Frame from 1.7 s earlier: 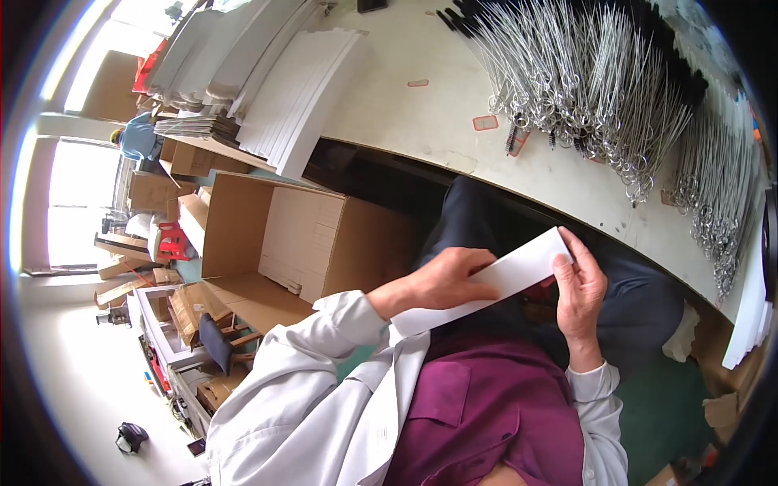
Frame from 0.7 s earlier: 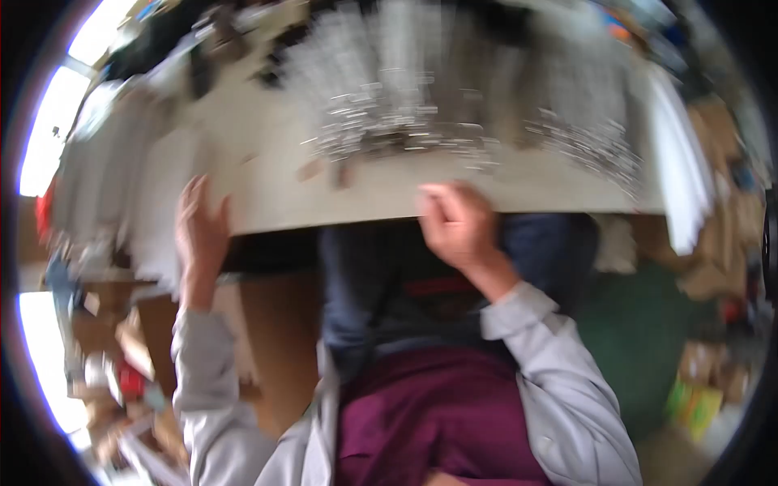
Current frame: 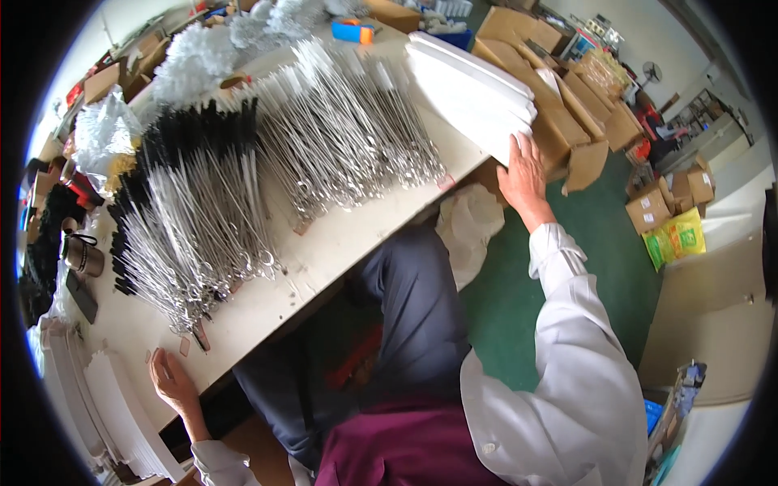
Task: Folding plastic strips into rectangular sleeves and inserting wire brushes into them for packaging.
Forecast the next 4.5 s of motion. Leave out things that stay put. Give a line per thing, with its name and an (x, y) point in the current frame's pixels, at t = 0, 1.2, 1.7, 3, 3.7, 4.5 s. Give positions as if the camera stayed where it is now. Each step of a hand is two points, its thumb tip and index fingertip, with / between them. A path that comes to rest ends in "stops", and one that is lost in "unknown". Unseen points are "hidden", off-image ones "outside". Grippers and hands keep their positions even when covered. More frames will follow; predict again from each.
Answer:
long white cardboard sleeve box: (468, 97) (426, 60) (258, 340) (255, 354) (261, 357) (274, 341)
left hand: (165, 355)/(158, 349) (183, 359)/(172, 351) (298, 352)/(264, 310) (282, 350)/(258, 314) (287, 357)/(265, 322) (282, 362)/(256, 325)
right hand: (503, 165)/(513, 135) (480, 145)/(494, 108) (323, 325)/(287, 302) (300, 316)/(305, 309) (307, 313)/(309, 315) (320, 331)/(288, 300)

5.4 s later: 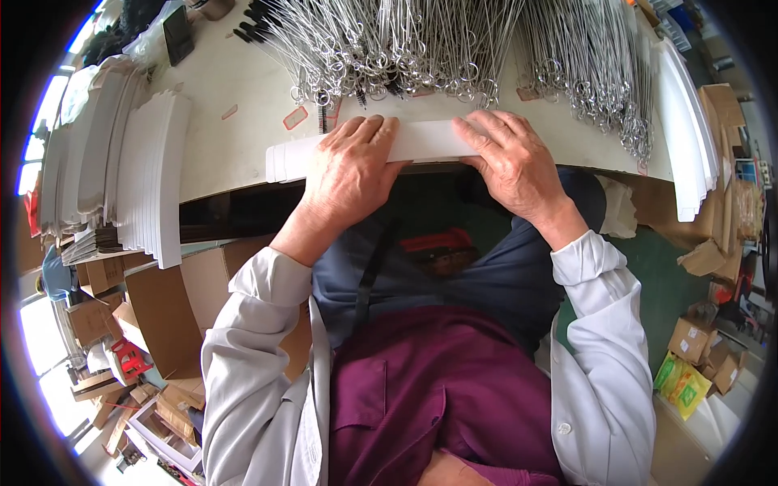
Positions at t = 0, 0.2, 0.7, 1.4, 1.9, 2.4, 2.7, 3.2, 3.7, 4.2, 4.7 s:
long white cardboard sleeve box: (401, 142) (404, 148) (404, 151) (405, 154) (398, 220) (400, 210) (408, 224) (414, 233) (412, 236) (406, 242) (409, 246)
left hand: (401, 162)/(393, 119) (402, 168)/(393, 121) (386, 172)/(388, 128) (332, 181)/(342, 139) (400, 242)/(398, 185) (402, 239)/(382, 202) (409, 253)/(393, 208) (421, 248)/(417, 199) (420, 250)/(417, 212) (423, 252)/(408, 217) (424, 252)/(404, 213)
right hand: (469, 160)/(459, 124) (468, 163)/(457, 126) (431, 165)/(422, 127) (500, 167)/(495, 125) (453, 208)/(434, 180) (451, 212)/(462, 186) (436, 217)/(436, 208) (424, 230)/(425, 232) (420, 237)/(430, 208) (416, 236)/(420, 211) (413, 232)/(418, 228)

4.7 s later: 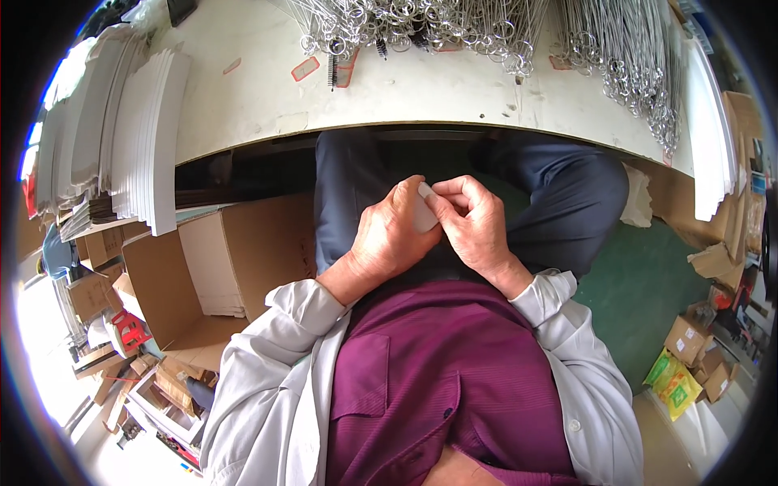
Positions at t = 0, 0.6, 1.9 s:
long white cardboard sleeve box: (423, 211) (428, 211) (343, 170)
left hand: (438, 218)/(420, 175) (435, 221)/(422, 190) (351, 203)/(321, 160)
right hand: (429, 196)/(434, 192) (442, 187)/(444, 198) (468, 136)/(472, 116)

